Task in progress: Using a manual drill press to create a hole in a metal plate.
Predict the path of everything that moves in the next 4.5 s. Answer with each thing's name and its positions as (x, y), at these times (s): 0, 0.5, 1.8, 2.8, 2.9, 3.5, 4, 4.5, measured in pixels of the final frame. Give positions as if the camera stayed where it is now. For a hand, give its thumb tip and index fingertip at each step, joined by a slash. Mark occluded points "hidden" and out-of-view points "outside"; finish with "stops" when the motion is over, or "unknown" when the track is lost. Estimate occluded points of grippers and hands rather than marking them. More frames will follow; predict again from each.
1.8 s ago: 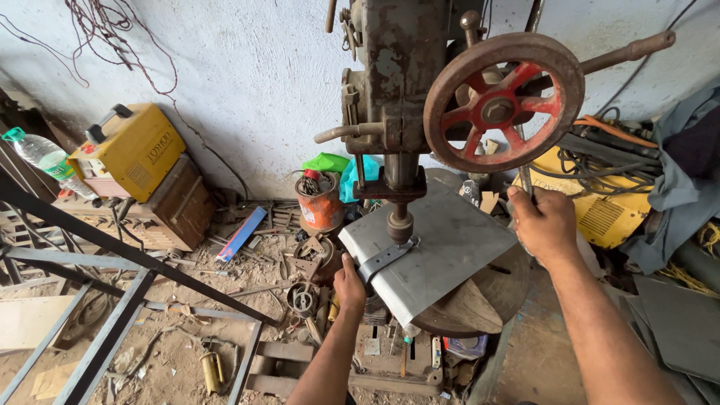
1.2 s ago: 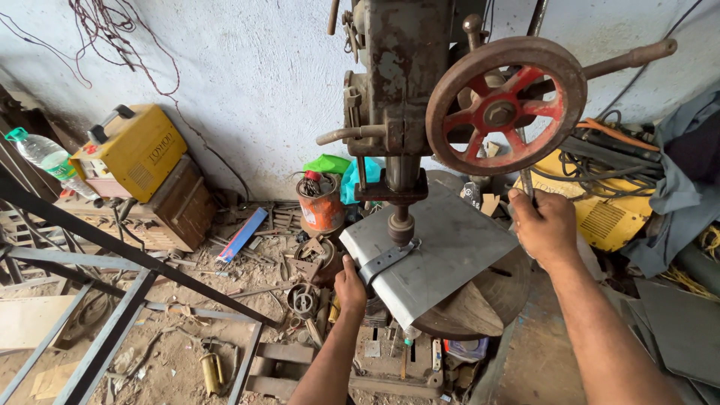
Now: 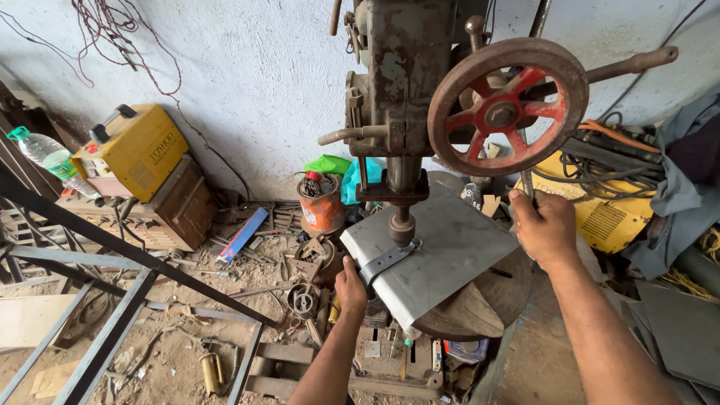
left hand: (346, 257)/(363, 270) (346, 259)/(356, 270) (336, 259)/(346, 272) (343, 260)/(356, 276) stops

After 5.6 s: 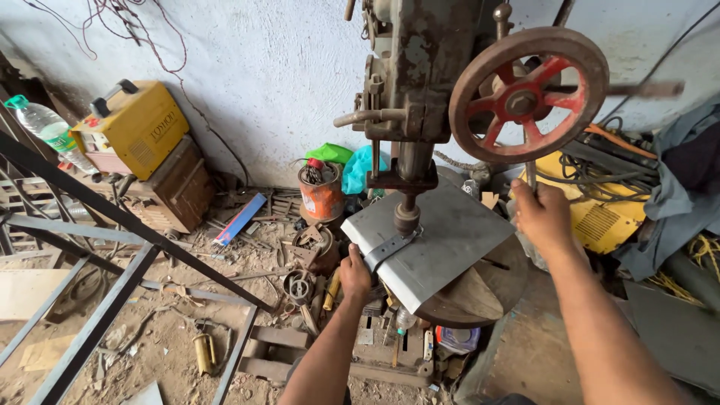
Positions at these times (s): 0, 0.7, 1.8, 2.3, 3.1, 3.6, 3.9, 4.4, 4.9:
drill press feed lever: (531, 177) (531, 178) hidden hidden (607, 142) (549, 175) (540, 171) stops

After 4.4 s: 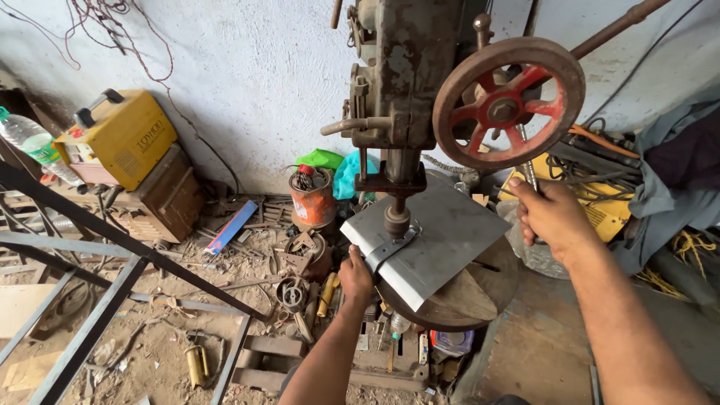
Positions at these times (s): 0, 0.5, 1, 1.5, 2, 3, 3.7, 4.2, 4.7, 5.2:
right hand: (513, 181)/(524, 211) (512, 186)/(517, 207) (511, 187)/(516, 209) (508, 189)/(511, 204) (507, 187)/(519, 204) stops

